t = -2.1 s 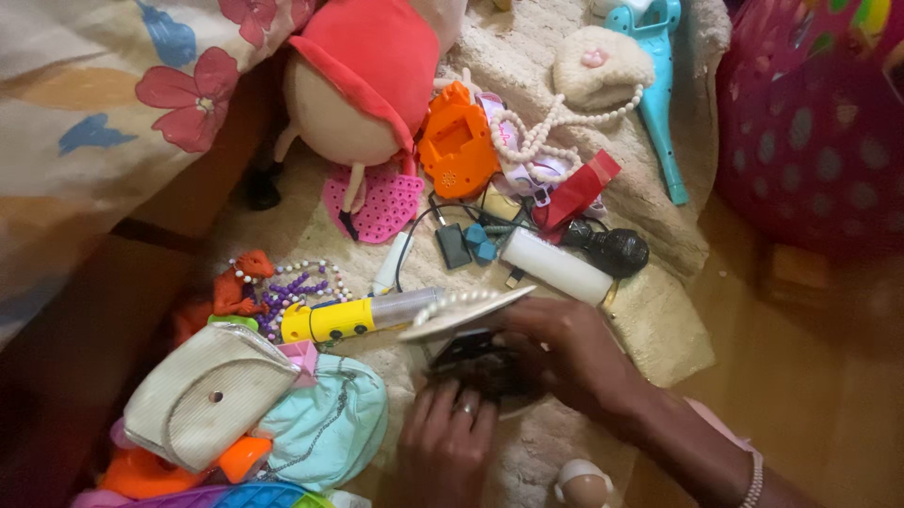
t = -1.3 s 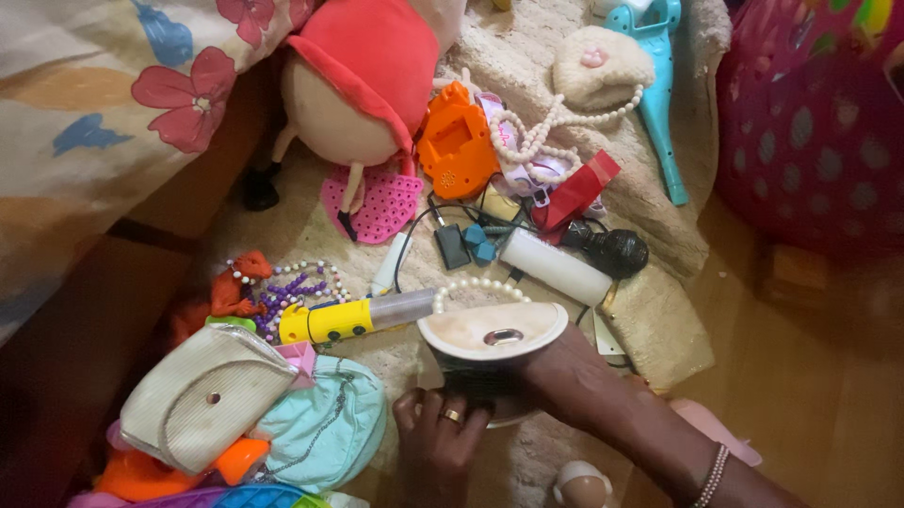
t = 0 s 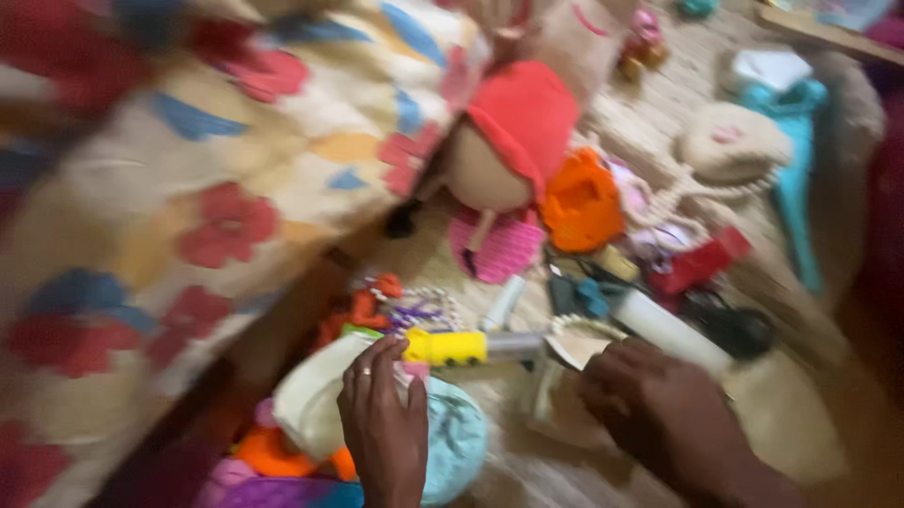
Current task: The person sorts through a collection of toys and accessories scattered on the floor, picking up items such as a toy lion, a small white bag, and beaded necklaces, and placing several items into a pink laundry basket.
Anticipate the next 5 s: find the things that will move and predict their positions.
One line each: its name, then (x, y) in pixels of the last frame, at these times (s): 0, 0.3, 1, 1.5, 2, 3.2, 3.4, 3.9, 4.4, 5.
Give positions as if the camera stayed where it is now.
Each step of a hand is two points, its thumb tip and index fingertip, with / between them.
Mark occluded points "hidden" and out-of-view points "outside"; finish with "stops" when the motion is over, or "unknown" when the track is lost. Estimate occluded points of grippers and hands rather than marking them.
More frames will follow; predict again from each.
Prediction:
yellow and grey toy torch: (470, 347) (464, 349) (561, 429) (553, 437) stops
white textured flap purse: (318, 395) (330, 399) (302, 457) (289, 435) stops
white plastic cylinder: (670, 333) (670, 333) (670, 333) (670, 333) (633, 314) (629, 404) stops
lilac printed ribbon strap: (657, 243) (657, 243) (657, 243) (657, 243) (657, 243) (657, 243) (657, 243) (578, 278) (641, 272) hidden
red plastic toy piece: (699, 262) (699, 262) (699, 262) (699, 262) (699, 262) (698, 259) (689, 265) (549, 320) (522, 285) hidden
dark cable bundle with teal plug: (582, 295) (582, 295) (582, 295) (582, 295) (587, 288) (504, 320) (503, 333) (441, 338) stops
black toy microphone: (737, 330) (737, 330) (737, 330) (737, 330) (737, 330) (697, 329) (685, 336) (719, 362) stops
left hand: (418, 378)/(402, 347) (418, 405)/(400, 339) (402, 471)/(396, 407) (394, 350)/(364, 314) (566, 313)/(555, 276) (462, 339)/(464, 319) (463, 349)/(467, 327) (548, 334)/(533, 297) (480, 300)/(447, 276) unknown
right hand: (587, 400)/(591, 386) (495, 376)/(487, 344) (590, 446)/(576, 403) (595, 354)/(596, 337) (622, 355)/(620, 295) (650, 304)/(690, 261) (636, 309)/(664, 272) (506, 404)/(495, 379) (556, 366)/(568, 348) unknown

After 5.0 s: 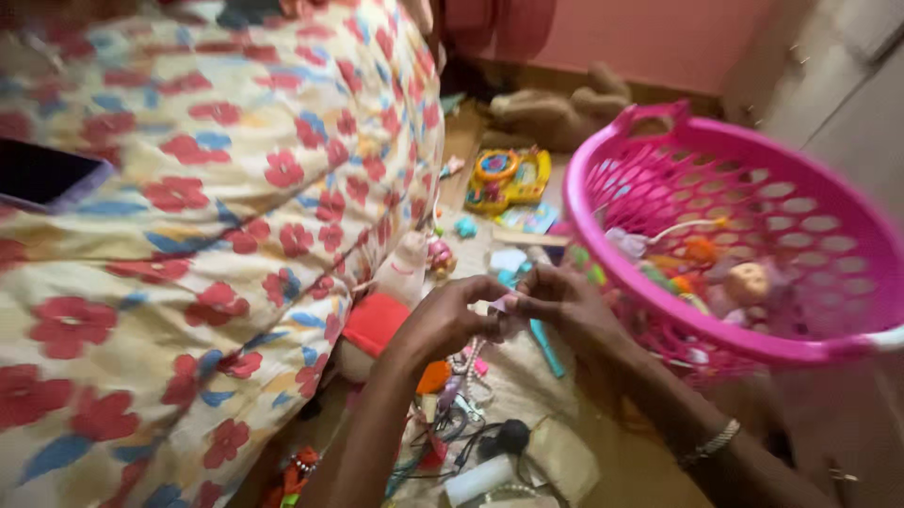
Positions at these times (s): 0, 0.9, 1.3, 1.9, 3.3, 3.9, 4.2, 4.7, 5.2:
lilac printed ribbon strap: (500, 310) (551, 331) (570, 319) (589, 292) (594, 294) (580, 272) (589, 269) (590, 297) (588, 276)
left hand: (503, 324)/(508, 295) (488, 263)/(485, 264) (543, 297)/(543, 313) (547, 276)/(532, 283) (578, 309)/(569, 289) (554, 258)/(544, 260) (563, 262)/(564, 267) (568, 286)/(560, 291) (566, 274)/(559, 274)
right hand: (504, 300)/(514, 305) (561, 332)/(548, 325) (568, 315)/(553, 300) (650, 281)/(643, 288) (560, 308)/(554, 302) (554, 290)/(533, 299) (567, 286)/(558, 295) (573, 293)/(565, 286) (576, 276)/(562, 271)

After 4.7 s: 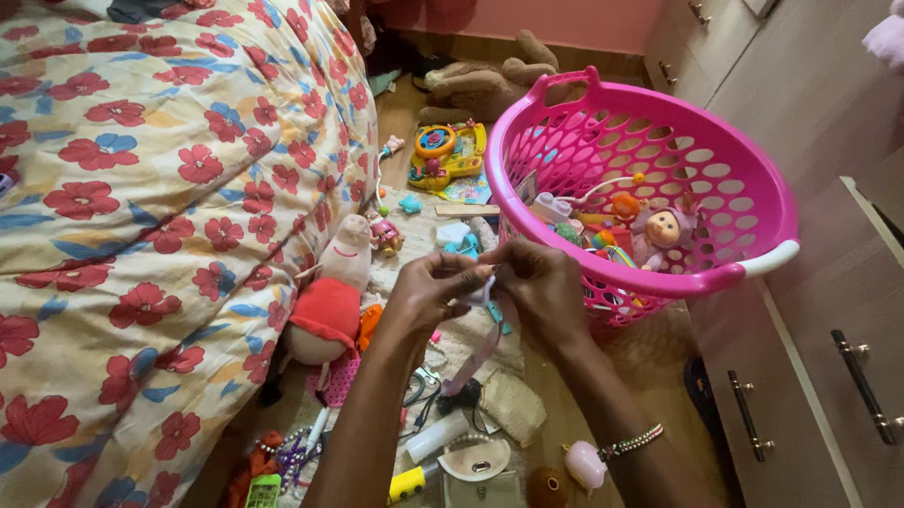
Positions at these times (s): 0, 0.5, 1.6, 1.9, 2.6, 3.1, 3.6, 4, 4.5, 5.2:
lilac printed ribbon strap: (487, 282) (485, 263) (482, 282) (485, 268) (471, 242) (471, 243) (480, 243) (484, 275) (481, 237) (478, 253)
left hand: (484, 269)/(482, 273) (482, 258)/(479, 257) (477, 278)/(490, 268) (475, 261)/(498, 252) (440, 222)/(474, 219) (443, 223)/(476, 220) (488, 259)/(493, 229) (473, 278)/(486, 260) (477, 240)/(494, 225) (486, 278)/(481, 235)
right hand: (490, 274)/(482, 269) (491, 258)/(479, 255) (490, 301)/(474, 302) (497, 287)/(484, 298) (490, 249)/(475, 282) (489, 248)/(472, 280) (491, 257)/(485, 282) (484, 257)/(491, 294) (503, 238)/(486, 254) (504, 231)/(492, 274)

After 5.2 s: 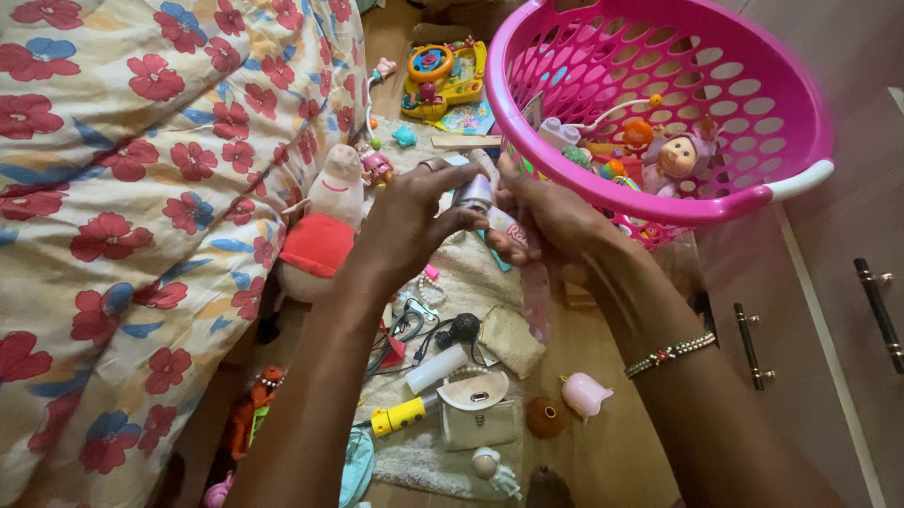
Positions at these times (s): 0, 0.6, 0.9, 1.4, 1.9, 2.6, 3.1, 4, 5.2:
lilac printed ribbon strap: (476, 189) (479, 169) (474, 170) (479, 198) (506, 225) (489, 173) (483, 177) (480, 166) (487, 176)
left hand: (485, 218)/(480, 168) (474, 180)/(482, 153) (455, 168)/(473, 145) (481, 207)/(488, 179) (486, 226)/(495, 193) (463, 156)/(483, 143) (467, 160)/(475, 140) (458, 151)/(490, 138) (490, 188)/(490, 144)
right hand: (507, 163)/(492, 213) (507, 168)/(491, 192) (490, 176)/(478, 204) (484, 213)/(491, 232) (492, 210)/(486, 221) (513, 171)/(508, 191) (498, 172)/(482, 181) (491, 178)/(479, 202) (519, 178)/(491, 181)

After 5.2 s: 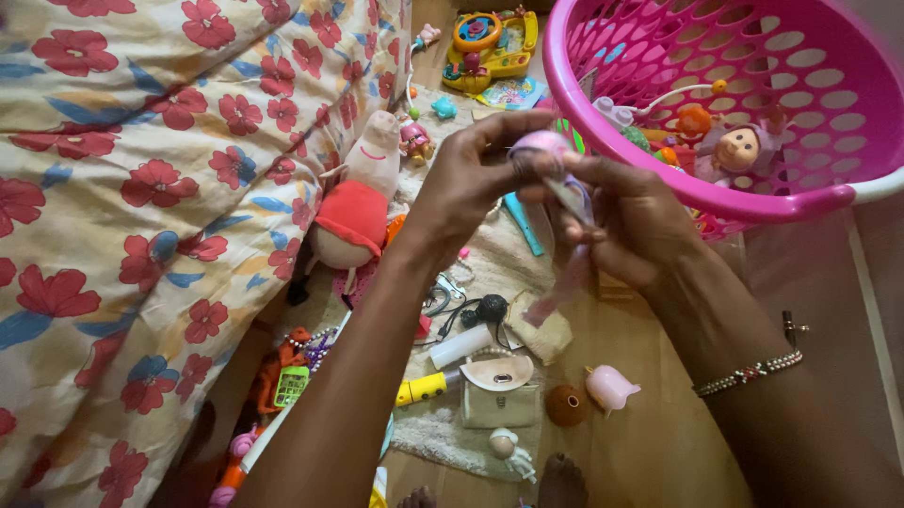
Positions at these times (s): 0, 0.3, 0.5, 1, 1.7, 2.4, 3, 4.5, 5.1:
lilac printed ribbon strap: (542, 154) (542, 148) (536, 148) (529, 152) (528, 145) (532, 140) (534, 133) (516, 193) (520, 134)
left hand: (547, 166)/(549, 120) (524, 134)/(543, 104) (519, 133)/(538, 105) (506, 129)/(521, 111) (491, 125)/(517, 133) (505, 130)/(527, 124) (505, 125)/(534, 131) (515, 204)/(514, 190) (499, 121)/(519, 104)
right hand: (578, 158)/(544, 160) (571, 155)/(532, 151) (564, 153)/(539, 141) (550, 151)/(536, 144) (535, 160)/(537, 138) (527, 167)/(528, 158) (525, 155)/(527, 156) (522, 182)/(552, 209) (553, 137)/(533, 132)

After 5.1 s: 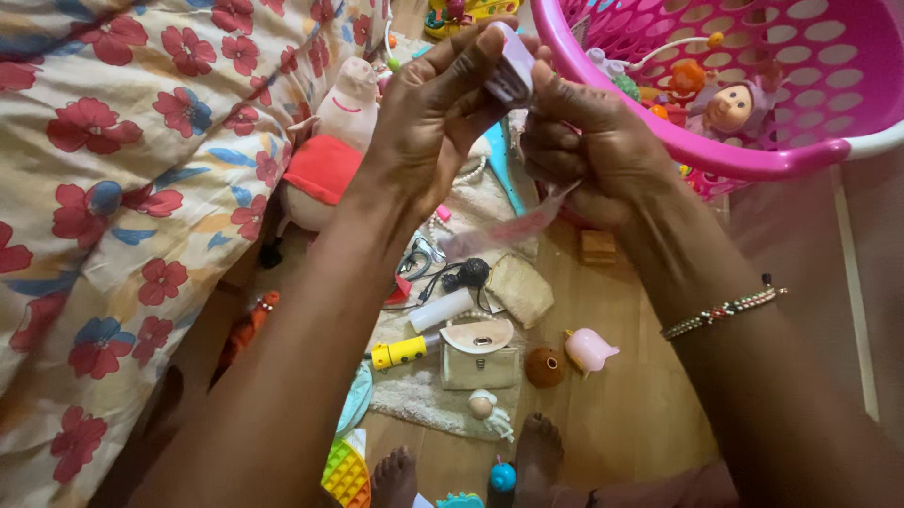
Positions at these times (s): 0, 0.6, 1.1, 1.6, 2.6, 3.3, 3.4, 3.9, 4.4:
lilac printed ribbon strap: (508, 66) (499, 107) (485, 121) (512, 56) (500, 81) (503, 65) (504, 60) (489, 58) (470, 51)
left hand: (484, 48)/(507, 30) (505, 114)/(509, 109) (516, 148)/(523, 104) (478, 54)/(502, 17) (480, 54)/(514, 51) (476, 43)/(520, 27) (465, 27)/(516, 36) (433, 20)/(501, 19) (428, 17)/(479, 20)
right hand: (547, 70)/(524, 65) (509, 119)/(506, 149) (505, 123)/(516, 153) (551, 51)/(522, 89) (517, 90)/(509, 140) (522, 81)/(513, 133) (525, 75)/(517, 124) (506, 105)/(495, 156) (478, 129)/(482, 132)

